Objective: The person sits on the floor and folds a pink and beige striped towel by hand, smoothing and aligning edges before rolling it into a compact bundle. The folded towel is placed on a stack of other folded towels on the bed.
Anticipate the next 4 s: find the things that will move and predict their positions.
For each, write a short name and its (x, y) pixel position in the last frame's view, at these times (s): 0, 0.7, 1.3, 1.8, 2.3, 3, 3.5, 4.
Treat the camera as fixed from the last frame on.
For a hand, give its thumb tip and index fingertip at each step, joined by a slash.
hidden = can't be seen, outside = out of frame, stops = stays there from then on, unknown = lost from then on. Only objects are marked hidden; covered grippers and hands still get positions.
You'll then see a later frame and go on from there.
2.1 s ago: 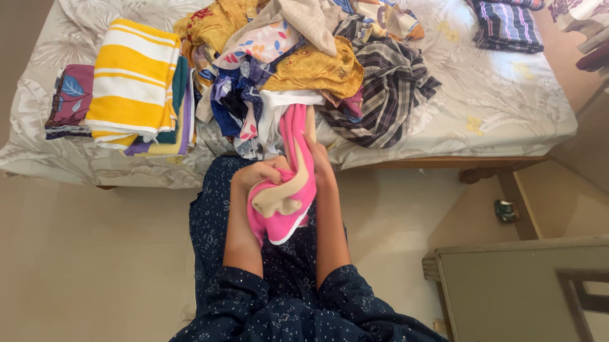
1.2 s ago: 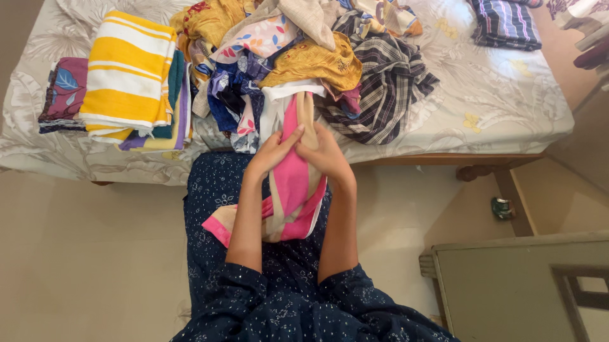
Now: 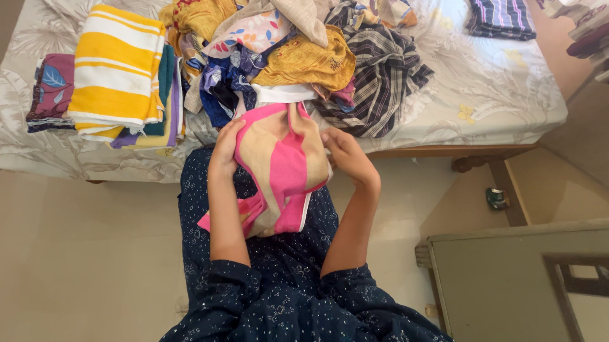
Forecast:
pink and beige striped towel: (283, 166) (279, 175) (274, 175) (261, 163) (255, 166) (287, 191) (278, 146) (284, 174)
left hand: (243, 122)/(248, 119) (246, 126)/(259, 121) (252, 123)/(261, 122) (197, 161)/(196, 172) (121, 191)/(150, 197) (110, 233)/(131, 232) (159, 121)/(150, 104) (289, 151)/(281, 141)
right hand: (323, 139)/(315, 140) (310, 152)/(317, 152) (289, 149)/(292, 161) (279, 160)/(278, 170) (326, 136)/(320, 131) (397, 159)/(383, 126) (399, 131)/(378, 106) (299, 116)/(297, 118)

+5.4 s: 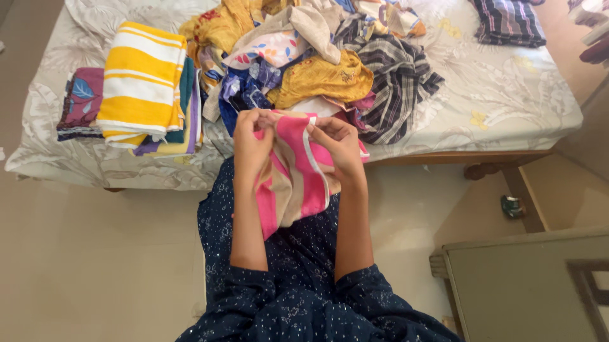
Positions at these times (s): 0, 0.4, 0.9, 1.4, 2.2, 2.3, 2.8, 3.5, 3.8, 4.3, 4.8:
pink and beige striped towel: (295, 171) (295, 178) (289, 181) (279, 166) (272, 172) (270, 174) (281, 180) (279, 190) (276, 189) (274, 178) (281, 181)
left hand: (270, 126)/(270, 118) (303, 137)/(296, 122) (271, 129)/(272, 120) (228, 118)/(221, 108) (178, 131)/(169, 125) (175, 133)/(164, 125) (260, 141)/(256, 120) (267, 148)/(278, 139) (261, 145)/(270, 135) (241, 135)/(248, 125) (271, 164)/(273, 143)
right hand: (312, 129)/(311, 124) (306, 126)/(305, 119) (287, 150)/(293, 132) (309, 151)/(318, 150) (326, 149)/(328, 141) (336, 141)/(335, 132) (319, 149)/(315, 129) (285, 160)/(297, 150) (288, 165)/(294, 160) (308, 146)/(313, 137) (323, 138)/(325, 128)

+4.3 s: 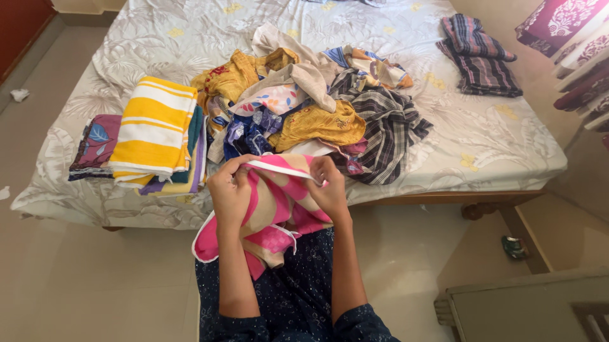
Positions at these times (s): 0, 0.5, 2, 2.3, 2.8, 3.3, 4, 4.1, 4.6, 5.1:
pink and beige striped towel: (274, 204) (281, 207) (275, 199) (271, 196) (272, 197) (286, 194) (283, 201) (281, 201) (281, 208) (277, 214)
left hand: (246, 164)/(253, 155) (272, 191)/(274, 172) (239, 153)/(240, 153) (218, 153)/(221, 152) (188, 158)/(198, 161) (229, 149)/(230, 150) (235, 150)/(235, 154) (242, 150)/(241, 156) (282, 165)/(285, 166) (290, 175)/(290, 170)
right hand: (306, 176)/(311, 168) (319, 169)/(321, 160) (342, 175)/(341, 169) (370, 165)/(369, 157) (386, 172)/(388, 169) (359, 162)/(364, 157) (329, 164)/(334, 170) (331, 159)/(336, 165) (308, 169)/(302, 160) (300, 186)/(297, 181)

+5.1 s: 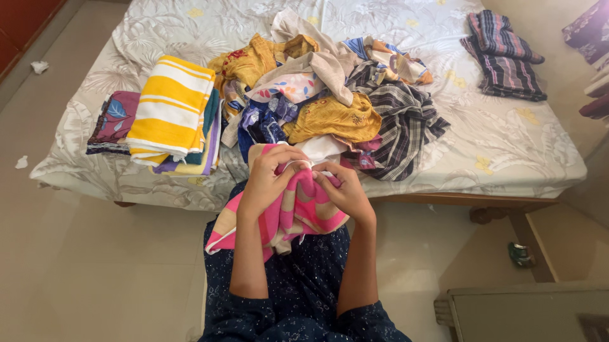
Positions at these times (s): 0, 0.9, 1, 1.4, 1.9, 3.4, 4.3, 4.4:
pink and beige striped towel: (290, 204) (296, 193) (298, 192) (301, 182) (299, 185) (298, 194) stops
left hand: (306, 166)/(306, 161) (279, 158)/(288, 142) (290, 160)/(292, 150) (283, 142)/(279, 138) (272, 136)/(268, 136) (295, 161)/(301, 151) (295, 152)/(293, 146) (297, 153)/(294, 148)
right hand: (315, 177)/(312, 172) (353, 158)/(353, 156) (355, 154)/(359, 147) (390, 147)/(393, 140) (368, 158)/(365, 149) (357, 149)/(351, 151) (351, 150)/(351, 132) (339, 155)/(336, 137)

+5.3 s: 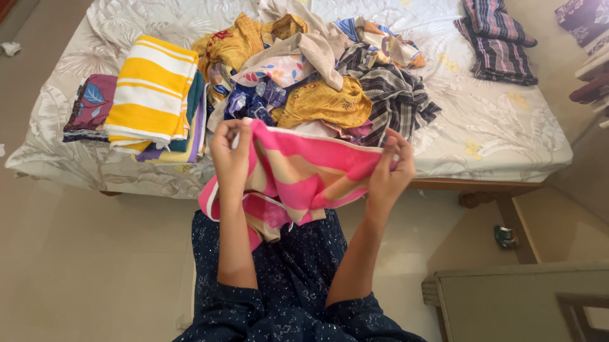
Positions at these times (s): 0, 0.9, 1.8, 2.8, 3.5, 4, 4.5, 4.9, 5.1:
left hand: (248, 124)/(247, 125) (285, 164)/(287, 160) (277, 138)/(279, 133) (266, 145)/(279, 133) (299, 152)/(301, 145) (290, 151)/(300, 141) (292, 148)/(300, 142) (297, 148)/(304, 142) (298, 146)/(306, 139)
right hand: (388, 139)/(384, 131) (332, 142)/(334, 135) (351, 141)/(363, 118) (334, 140)/(335, 135) (329, 143)/(330, 129) (321, 145)/(320, 141) (331, 139)/(337, 127) (317, 149)/(317, 136) (319, 145)/(319, 143)

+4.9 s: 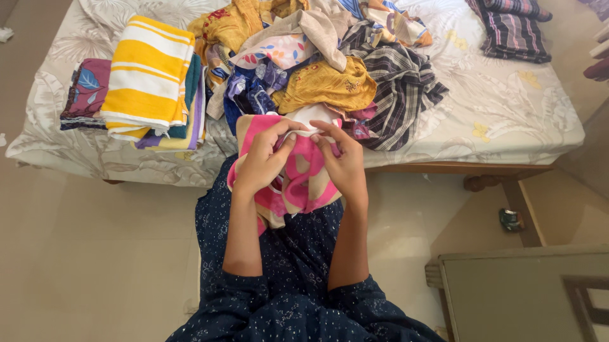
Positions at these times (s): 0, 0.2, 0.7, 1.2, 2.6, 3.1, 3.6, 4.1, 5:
left hand: (295, 135)/(303, 129) (296, 134)/(304, 126) (269, 130)/(278, 114) (294, 130)/(294, 129) (311, 135)/(316, 131) (311, 151)/(314, 144) (295, 148)/(296, 144) (271, 125)/(277, 129) (306, 155)/(310, 150)
right hand: (316, 136)/(316, 122) (319, 132)/(319, 130) (357, 120)/(359, 118) (355, 124)/(359, 113) (335, 134)/(334, 121) (323, 150)/(319, 152) (372, 124)/(363, 129) (412, 129)/(419, 119) (321, 152)/(320, 141)

